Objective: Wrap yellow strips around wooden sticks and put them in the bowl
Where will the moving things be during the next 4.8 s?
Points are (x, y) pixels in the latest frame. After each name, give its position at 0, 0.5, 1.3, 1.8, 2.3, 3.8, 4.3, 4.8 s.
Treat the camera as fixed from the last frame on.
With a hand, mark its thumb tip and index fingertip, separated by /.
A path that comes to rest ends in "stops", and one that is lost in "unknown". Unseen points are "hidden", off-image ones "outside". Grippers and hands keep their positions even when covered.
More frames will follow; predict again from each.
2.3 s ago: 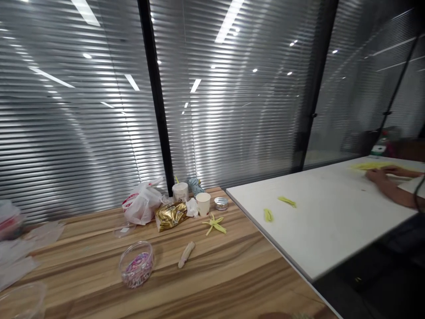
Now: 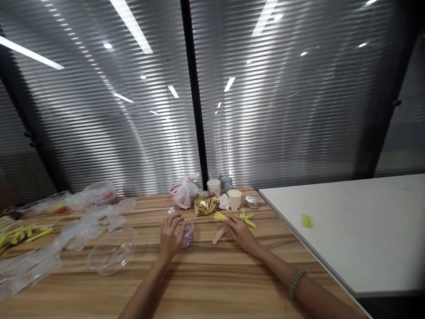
small clear bowl of pink ties: (186, 234) (184, 227) (200, 230) (200, 228) (181, 234) stops
left hand: (186, 223)/(186, 219) (192, 230)/(175, 216) (204, 240)/(194, 218) (197, 233)/(198, 229) (205, 246)/(196, 252) (200, 239)/(195, 245) (196, 234)/(194, 244) (199, 236)/(204, 234)
right hand: (229, 226)/(220, 221) (233, 227)/(224, 222) (235, 229)/(227, 223) (235, 229)/(228, 221) (235, 228)/(231, 223) unknown

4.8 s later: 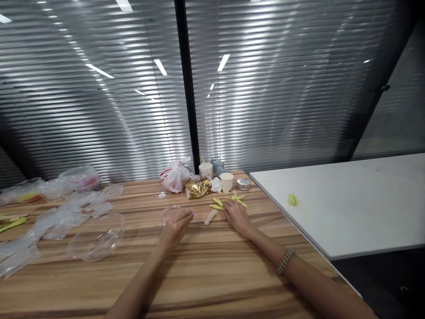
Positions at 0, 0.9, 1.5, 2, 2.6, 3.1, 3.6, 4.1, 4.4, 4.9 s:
long folded yellow strips: (217, 205) (209, 205) (205, 217) (205, 218) (201, 213) (201, 215) (203, 218) (202, 220) (203, 221) (202, 223)
few pink twist ties: (192, 214) (201, 229) stops
left hand: (191, 220)/(195, 217) (198, 226)/(200, 208) (197, 221)/(203, 215) (199, 223)/(203, 215) (199, 217)/(200, 211) (204, 221)/(208, 219) (207, 226)/(209, 223) (203, 221)/(204, 218) (203, 221)/(204, 220) (202, 221)/(200, 218)
right hand: (225, 210)/(222, 207) (220, 211)/(216, 212) (212, 217)/(208, 216) (207, 223)/(206, 212) (213, 211)/(214, 210) (210, 215)/(214, 217) (209, 216)/(213, 219) (207, 221)/(207, 219) (206, 222)/(203, 219) (206, 225)/(200, 222)

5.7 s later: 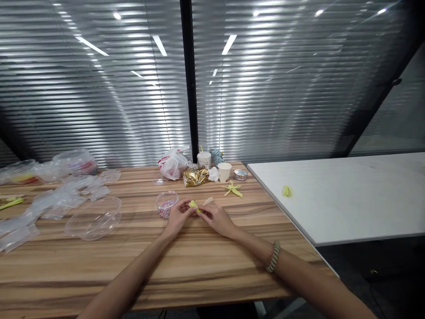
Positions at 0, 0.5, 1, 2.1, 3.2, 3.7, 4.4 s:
long folded yellow strips: (194, 206) (196, 209) (203, 203) (203, 206) (203, 209) (204, 206) (206, 205)
left hand: (197, 209)/(194, 202) (198, 209)/(193, 208) (196, 206)/(195, 203) (198, 215)/(201, 214) (197, 212)/(199, 214) (201, 214)/(202, 216) (201, 214)/(203, 224)
right hand: (199, 214)/(196, 212) (199, 216)/(195, 212) (210, 208)/(204, 207) (206, 215)/(203, 210) (202, 213)/(202, 212) (204, 211)/(204, 210) (208, 209)/(204, 208)

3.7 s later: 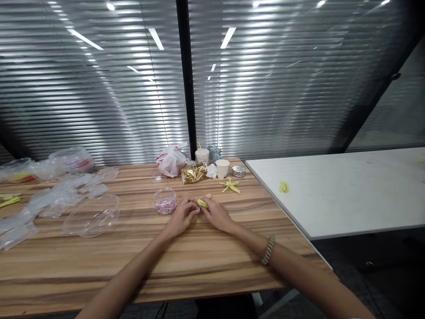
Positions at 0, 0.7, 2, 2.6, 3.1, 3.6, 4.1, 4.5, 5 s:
long folded yellow strips: (202, 203) (204, 202) (195, 207) (194, 207) (195, 204) (199, 200) (196, 206) stops
left hand: (199, 210)/(200, 212) (198, 210)/(200, 220) (197, 210)/(197, 202) (200, 214)/(198, 208) (201, 210)/(201, 212) (203, 213)/(206, 211) (194, 206)/(195, 209) (193, 203)/(194, 205) (198, 211)/(199, 211)
right hand: (202, 207)/(202, 207) (206, 206)/(202, 204) (203, 210)/(193, 202) (199, 211)/(193, 203) (203, 207)/(197, 201) (205, 204)/(200, 198) (202, 208)/(198, 206) stops

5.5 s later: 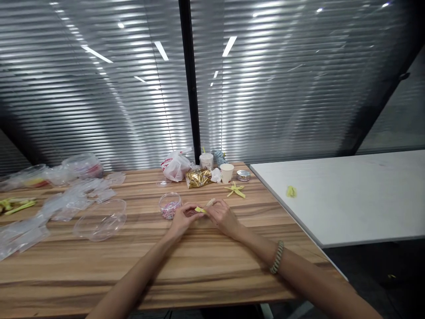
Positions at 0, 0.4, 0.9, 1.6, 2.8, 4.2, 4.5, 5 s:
long folded yellow strips: (200, 210) (199, 208) (200, 207) (199, 207) (200, 208) (199, 206) (199, 206) (206, 195)
left hand: (204, 214)/(200, 208) (200, 208)/(198, 209) (195, 203)/(194, 206) (194, 202)/(196, 206) (196, 204)/(194, 210) (204, 212)/(203, 211) (202, 211)/(200, 215) (195, 205)/(195, 200)
right hand: (207, 213)/(202, 211) (203, 215)/(201, 206) (204, 214)/(199, 202) (205, 213)/(199, 205) (204, 214)/(199, 202) (203, 217)/(207, 217) (202, 219)/(207, 216) (214, 203)/(215, 203)

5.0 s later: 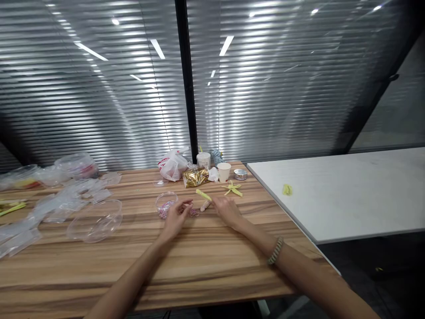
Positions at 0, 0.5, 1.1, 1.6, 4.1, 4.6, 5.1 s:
long folded yellow strips: (203, 195) (218, 193) stops
short folded yellow strips: (287, 190) (287, 190) (287, 190) hidden (210, 197) stops
left hand: (193, 205)/(193, 200) (195, 212)/(200, 213) (194, 213)/(197, 214) (193, 212)/(194, 214) (185, 210)/(189, 209) (188, 210)/(191, 210) (190, 212)/(192, 215)
right hand: (212, 202)/(213, 202) (219, 198)/(225, 198) (238, 180)/(239, 180) unknown

